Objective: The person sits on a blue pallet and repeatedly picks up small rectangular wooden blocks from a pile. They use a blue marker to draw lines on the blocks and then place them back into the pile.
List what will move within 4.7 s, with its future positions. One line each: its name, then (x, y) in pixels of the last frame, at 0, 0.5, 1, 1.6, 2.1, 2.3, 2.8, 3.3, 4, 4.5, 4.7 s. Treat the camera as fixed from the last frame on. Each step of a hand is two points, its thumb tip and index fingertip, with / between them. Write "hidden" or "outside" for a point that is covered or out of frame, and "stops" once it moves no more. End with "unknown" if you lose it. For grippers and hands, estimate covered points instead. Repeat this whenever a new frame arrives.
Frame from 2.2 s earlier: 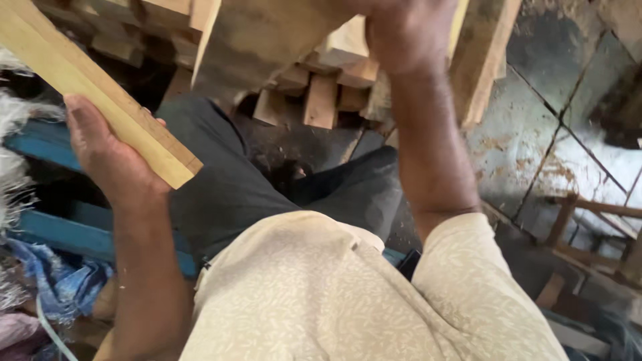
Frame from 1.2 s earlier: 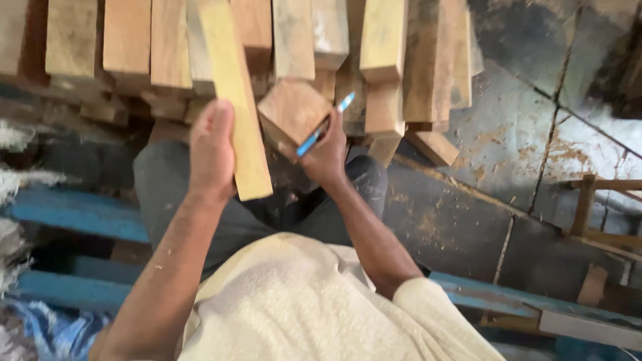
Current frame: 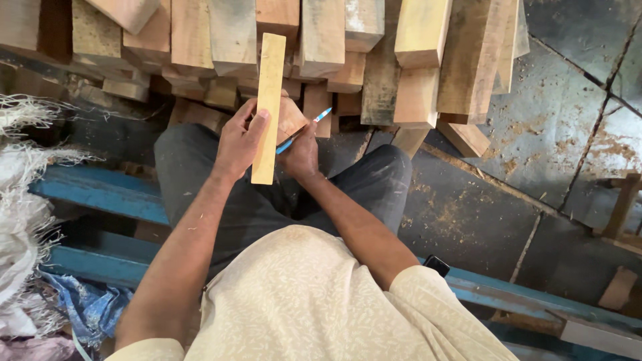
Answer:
yellow wooden straightedge: (268, 108) (270, 107) (268, 100) (268, 102) (268, 101) (266, 101) (266, 117) (233, 110) (273, 120) stops
blue marker pen: (303, 131) (303, 130) (304, 122) (334, 101) (309, 101) (301, 162) (303, 115) (311, 128) (311, 139) (331, 130) (334, 108)
left hand: (266, 111)/(273, 103) (270, 111)/(272, 99) (268, 101)/(269, 94) (268, 105)/(267, 96) (267, 104)/(267, 94) (265, 104)/(266, 95) (260, 120)/(268, 109) (227, 115)/(237, 104) (272, 124)/(276, 115) stops
right hand: (267, 142)/(307, 119) (269, 143)/(309, 118) (268, 136)/(302, 111) (318, 95)/(315, 84) (293, 97)/(293, 90) (285, 153)/(284, 152) (290, 158)/(294, 99) (268, 143)/(305, 109) (275, 152)/(310, 124) (311, 135)/(320, 119) (328, 103)/(321, 95)

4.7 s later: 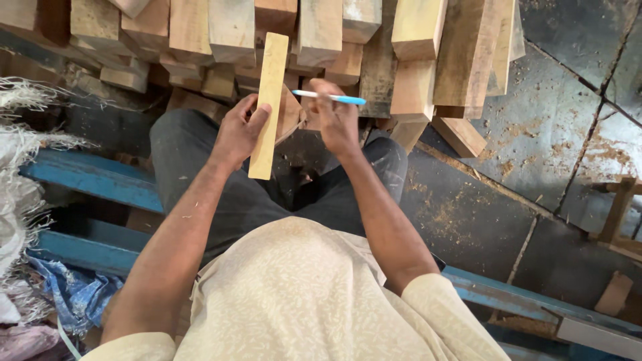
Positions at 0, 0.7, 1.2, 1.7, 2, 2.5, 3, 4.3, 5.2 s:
yellow wooden straightedge: (268, 106) (272, 98) (268, 104) (272, 100) (270, 114) (101, 89) (107, 112) (139, 111) (247, 110)
blue marker pen: (329, 97) (309, 133) (319, 69) (310, 125) (309, 113) (298, 34) outside (347, 4) (291, 124)
brown square wooden block: (287, 112) (292, 104) (288, 110) (295, 102) (294, 102) outside outside (301, 90) (271, 118)
left hand: (268, 107)/(269, 101) (270, 101)/(272, 92) (269, 107)/(272, 103) (271, 100)/(271, 90) (262, 113)/(263, 90) (92, 110)/(102, 85) (91, 118)/(105, 101) (124, 123)/(147, 117) (242, 116)/(248, 112)
right hand: (323, 92)/(316, 84) (294, 129)/(294, 131) (304, 72)/(301, 76) (281, 142)/(308, 111) (269, 129)/(303, 97) outside outside (301, 15)/outside (258, 143)/(290, 100)

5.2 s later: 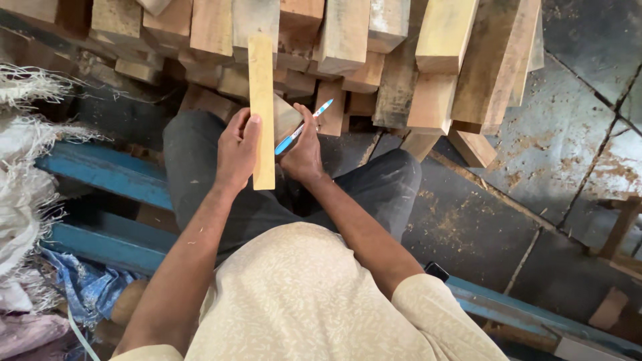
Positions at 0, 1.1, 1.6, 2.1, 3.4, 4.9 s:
yellow wooden straightedge: (262, 112) (252, 16) outside (265, 121) (277, 129) (283, 134)
blue marker pen: (304, 127) (311, 145) (309, 147) (312, 140) (348, 129) (344, 86)
brown square wooden block: (284, 120) (283, 137) (280, 141) (291, 125) (298, 130) (303, 135)
pale grey-stained wooden block: (256, 20) (256, 20) outside hidden hidden hidden
left hand: (257, 118)/(263, 115) (262, 64)/(207, 3) outside (264, 116)/(263, 111) (277, 130)/(275, 116) (284, 134)/(284, 118)
right hand: (269, 144)/(304, 104) (269, 158)/(311, 122) (270, 158)/(305, 122) (272, 147)/(312, 119) (334, 126)/(335, 110) (326, 88)/(322, 87)

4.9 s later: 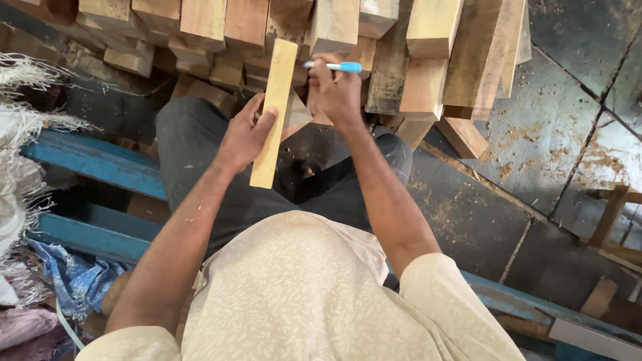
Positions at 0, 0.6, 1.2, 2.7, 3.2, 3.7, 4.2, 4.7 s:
yellow wooden straightedge: (274, 113) (250, 90) (267, 82) (272, 79) (271, 81) (273, 82) (272, 82) (166, 112)
blue marker pen: (333, 66) (300, 98) (303, 108) (316, 60) (313, 70) (321, 54) (317, 135) (310, 91)
brown square wooden block: (294, 114) (280, 93) (289, 88) (293, 97) (294, 100) (296, 94) (297, 84) (278, 74)
left hand: (275, 113)/(275, 99) (252, 82)/(251, 64) (263, 75)/(270, 68) (271, 75)/(273, 72) (271, 75)/(271, 73) (274, 75)/(271, 70) (267, 72)/(273, 69) (155, 102)/(173, 98)
right hand: (315, 68)/(311, 68) (267, 121)/(293, 83) (272, 110)/(299, 95) (298, 58)/(297, 54) (296, 68)/(294, 64) (304, 55)/(301, 51) (294, 140)/(319, 113) (267, 104)/(304, 71)

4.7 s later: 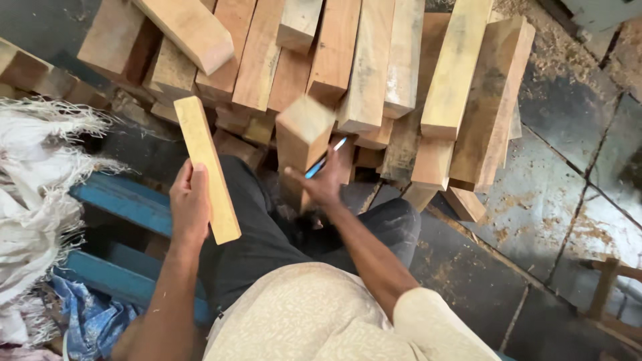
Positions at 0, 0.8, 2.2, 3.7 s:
yellow wooden straightedge: (207, 170) (239, 135) (186, 167) (133, 143)
blue marker pen: (325, 158) (424, 44) hidden (216, 120)
brown square wooden block: (303, 145) (359, 73) hidden (338, 10)
wooden block with pinkish end: (186, 25) (186, 25) hidden (151, 148)
left hand: (200, 162)/(213, 159) (228, 133)/(243, 122) (172, 162)/(182, 146) (121, 141)/(138, 134)
right hand: (287, 167)/(321, 142) (408, 26)/(389, 25) unknown

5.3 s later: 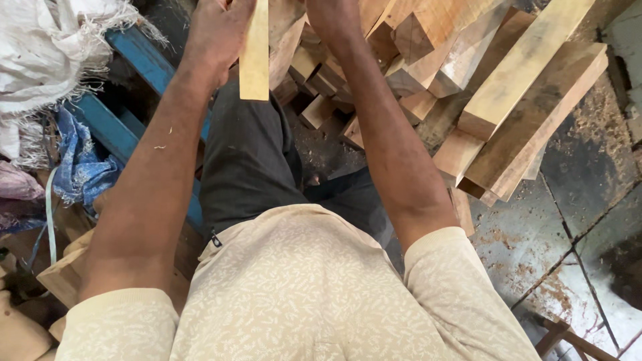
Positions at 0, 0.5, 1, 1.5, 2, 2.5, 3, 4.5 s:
yellow wooden straightedge: (255, 25) (254, 30) (256, 19) (261, 13) (250, 15) (213, 24) (261, 2) (268, 2)
blue marker pen: hidden hidden hidden outside (341, 15) (308, 8) (313, 37) outside
wooden block with pinkish end: (285, 35) (282, 37) (284, 29) (289, 33) (284, 34) (274, 32) (289, 22) (293, 32)
left hand: outside/(249, 1) (247, 1)/(249, 14) outside outside/(260, 0) (243, 7)/(252, 9) (200, 15)/(215, 2) outside outside

